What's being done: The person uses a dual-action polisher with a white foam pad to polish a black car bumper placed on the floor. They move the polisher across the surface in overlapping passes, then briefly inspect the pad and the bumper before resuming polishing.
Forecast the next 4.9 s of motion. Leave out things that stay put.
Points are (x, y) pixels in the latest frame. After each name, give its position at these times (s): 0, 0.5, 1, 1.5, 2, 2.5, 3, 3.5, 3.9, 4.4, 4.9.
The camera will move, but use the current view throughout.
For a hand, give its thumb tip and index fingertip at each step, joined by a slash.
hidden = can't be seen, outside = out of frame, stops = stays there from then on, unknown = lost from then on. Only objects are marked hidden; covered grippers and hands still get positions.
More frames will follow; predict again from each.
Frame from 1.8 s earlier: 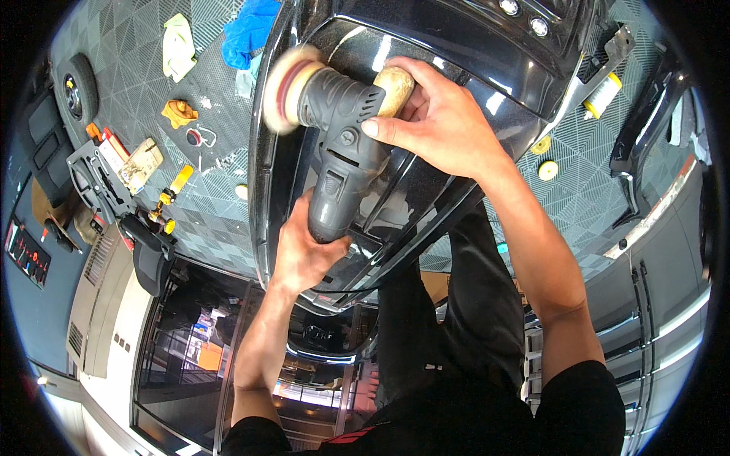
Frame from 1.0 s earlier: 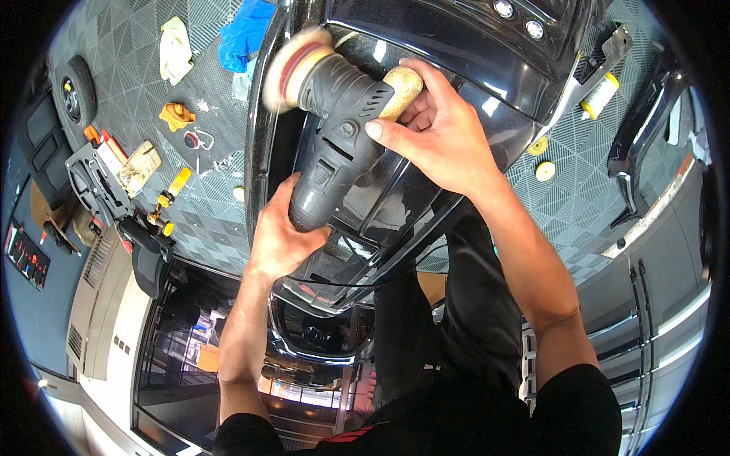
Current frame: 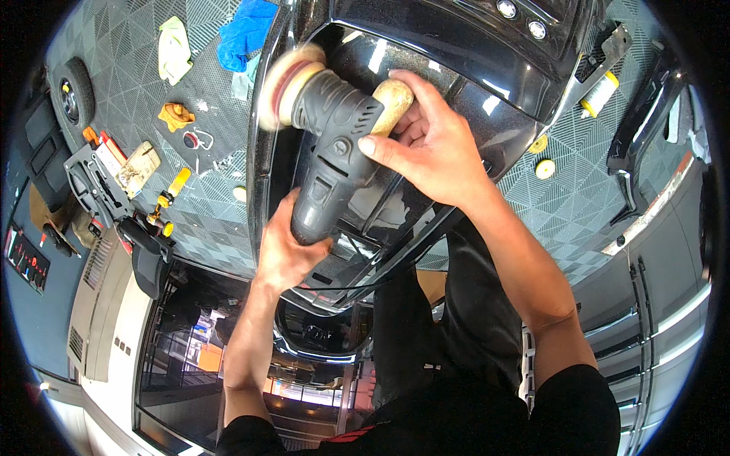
grey dual-action polisher: (338, 148) (344, 140) (349, 131) (354, 128) (350, 134) (347, 137) (336, 160) (344, 135) (332, 160) (321, 177) (323, 167)
left hand: (328, 241)/(307, 191) (334, 241)/(311, 191) (339, 236)/(312, 185) (340, 232)/(316, 181) (339, 240)/(310, 187) (338, 245)/(309, 192) (334, 263)/(306, 215) (336, 248)/(310, 198) (333, 266)/(306, 217) (336, 276)/(304, 231) (330, 259)/(304, 216)
right hand: (365, 148)/(392, 81) (370, 134)/(395, 70) (374, 121)/(398, 65) (380, 119)/(403, 70) (376, 124)/(404, 70) (372, 127)/(397, 73) (357, 152)/(385, 91) (366, 127)/(396, 72) (354, 152)/(379, 87) (325, 210)/(387, 122) (311, 205)/(388, 127)

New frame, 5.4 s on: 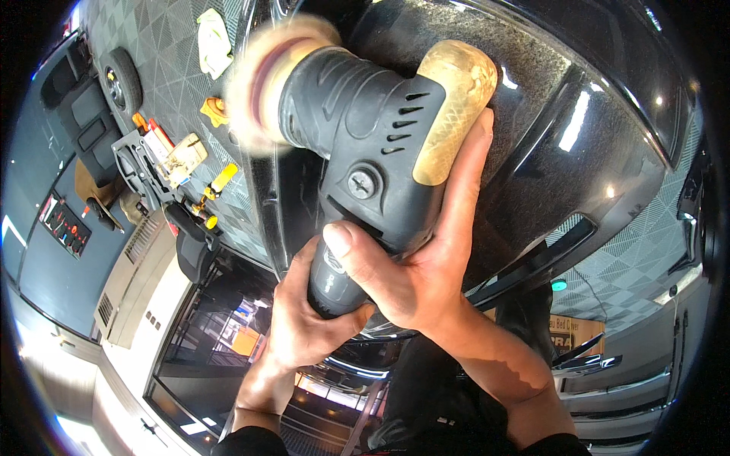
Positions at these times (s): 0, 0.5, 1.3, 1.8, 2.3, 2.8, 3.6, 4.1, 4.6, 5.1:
grey dual-action polisher: (371, 165) (367, 155) (365, 142) (364, 141) (349, 174) (346, 181) (366, 141) (369, 139) (361, 147) (363, 143)
left hand: (369, 310)/(330, 233) (370, 304)/(330, 228) (359, 293)/(322, 217) (360, 291)/(320, 214) (368, 306)/(322, 237) (364, 310)/(323, 242) (347, 285)/(316, 208) stops
right hand: (342, 230)/(479, 113) (340, 216)/(479, 92) (331, 206)/(474, 84) (333, 206)/(475, 78) (325, 233)/(441, 114) (328, 241)/(444, 121) (321, 227)/(468, 99) (323, 229)/(471, 96) (323, 239)/(468, 110) (325, 233)/(469, 107)

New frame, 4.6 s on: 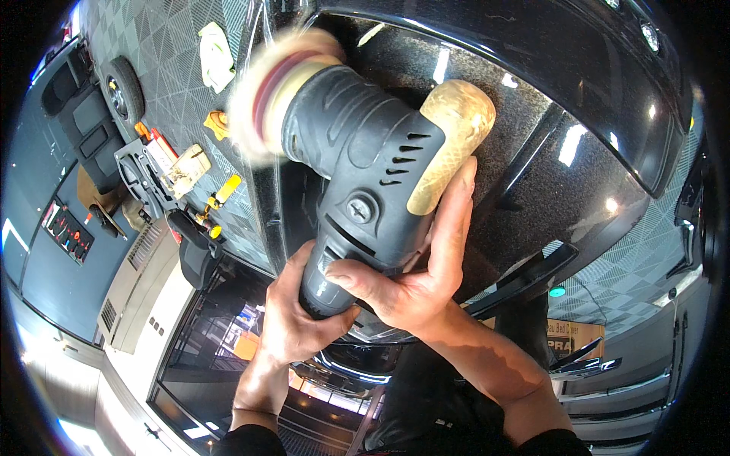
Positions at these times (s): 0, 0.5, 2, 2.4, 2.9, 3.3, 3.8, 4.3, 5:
grey dual-action polisher: (366, 186) (369, 182) (354, 201) (357, 187) (364, 193) (353, 211) (358, 216) (416, 274) (534, 250)
left hand: (354, 309)/(325, 241) (355, 308)/(325, 240) (354, 327)/(323, 263) (353, 316)/(320, 250) unknown
right hand: (334, 272)/(465, 159) (336, 267)/(466, 157) (327, 279)/(449, 166) (328, 266)/(452, 151) (328, 283)/(455, 146) (324, 295)/(448, 179) (329, 304)/(440, 182) (370, 364)/(400, 285) (480, 320)/outside

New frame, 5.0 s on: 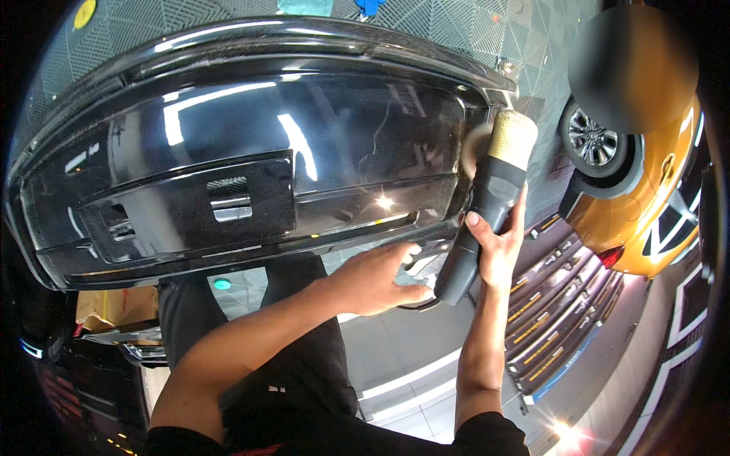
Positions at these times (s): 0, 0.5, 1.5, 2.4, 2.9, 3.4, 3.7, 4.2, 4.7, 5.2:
grey dual-action polisher: (493, 199) (459, 184) (453, 167) (449, 164) (433, 231) (429, 232) (433, 227) (428, 233) (423, 253) (425, 255)
left hand: (424, 295)/(412, 250) (375, 310)/(369, 271) (341, 321)/(334, 286) (336, 319)/(330, 283) (423, 270)/(405, 224) (440, 249)/(414, 220) (436, 243)/(418, 213) (436, 251)/(418, 224) (429, 273)/(409, 242) (428, 276)/(410, 247)
right hand: (467, 215)/(517, 179) (430, 209)/(493, 172) (422, 192)/(488, 157) (421, 197)/(484, 159) (401, 266)/(457, 237) (396, 271)/(443, 248) (400, 264)/(448, 238) (393, 271)/(445, 244) (389, 288)/(438, 265) (389, 291)/(439, 267)

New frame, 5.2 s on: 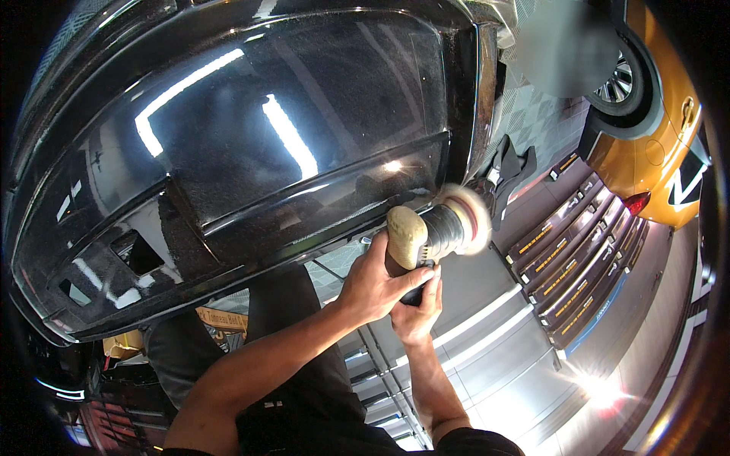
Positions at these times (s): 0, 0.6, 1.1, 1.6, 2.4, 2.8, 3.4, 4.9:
grey dual-action polisher: (422, 243) (428, 223) (432, 198) (429, 151) (420, 109) (417, 101) (425, 102) (421, 108)
left hand: (427, 274)/(402, 234) (430, 251)/(412, 204) (448, 241)/(400, 167) (452, 193)/(382, 118) (447, 138)/(371, 76) (442, 128)/(368, 71) (448, 131)/(375, 68) (447, 137)/(375, 76)
right hand: (386, 286)/(440, 260) (393, 271)/(449, 237) (398, 252)/(459, 209) (400, 219)/(464, 164) (387, 189)/(461, 117) (384, 182)/(457, 109) (391, 179)/(465, 110) (400, 184)/(461, 114)

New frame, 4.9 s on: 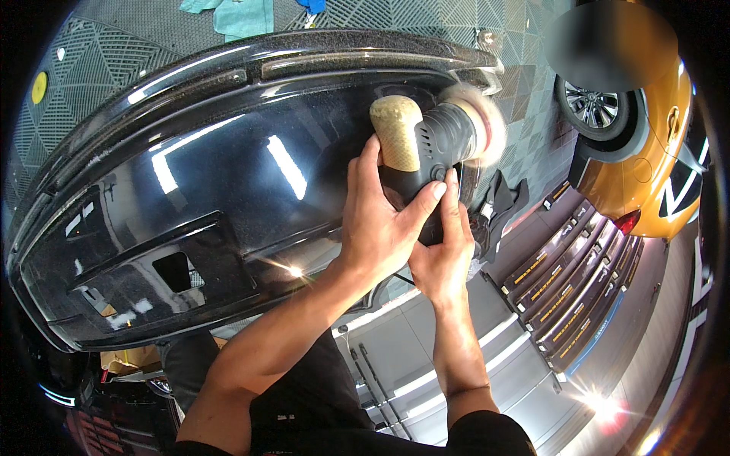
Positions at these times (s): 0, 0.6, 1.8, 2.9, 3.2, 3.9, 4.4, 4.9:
grey dual-action polisher: (419, 164) (416, 167) (418, 210) (352, 135) (350, 133) (357, 134) (359, 132) (364, 133)
left hand: (438, 189)/(382, 137) (435, 190)/(375, 142) (367, 333)/(334, 233) (255, 236)/(287, 117) (245, 238)/(273, 119) (244, 230)/(268, 114) (245, 228)/(275, 118) (252, 227)/(292, 121)
right hand: (401, 225)/(449, 168) (404, 225)/(443, 166) (422, 289)/(383, 209) (375, 170)/(369, 144) (383, 176)/(378, 158) (397, 177)/(395, 165) (400, 178)/(397, 163) (403, 181)/(396, 160)

